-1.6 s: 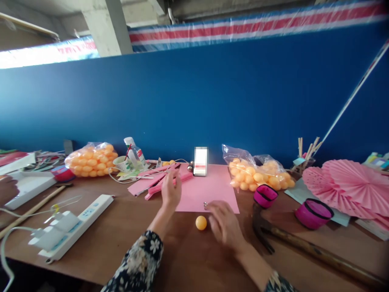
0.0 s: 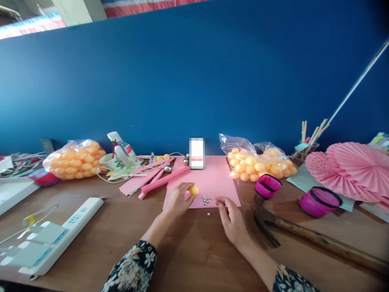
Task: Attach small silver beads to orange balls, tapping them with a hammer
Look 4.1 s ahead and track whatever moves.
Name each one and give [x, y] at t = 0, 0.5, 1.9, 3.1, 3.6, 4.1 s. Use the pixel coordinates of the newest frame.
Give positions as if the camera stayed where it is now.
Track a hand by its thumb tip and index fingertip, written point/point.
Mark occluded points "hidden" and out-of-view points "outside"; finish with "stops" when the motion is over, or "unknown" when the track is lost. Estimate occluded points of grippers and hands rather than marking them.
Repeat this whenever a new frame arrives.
orange ball: [194, 190] [203, 190] [199, 213] [198, 190] [206, 195] [206, 195]
left hand: [194, 195]/[196, 185] [201, 194]/[202, 183] [192, 219]/[194, 197] [196, 194]/[198, 183] [188, 194]/[186, 177] [186, 194]/[187, 181]

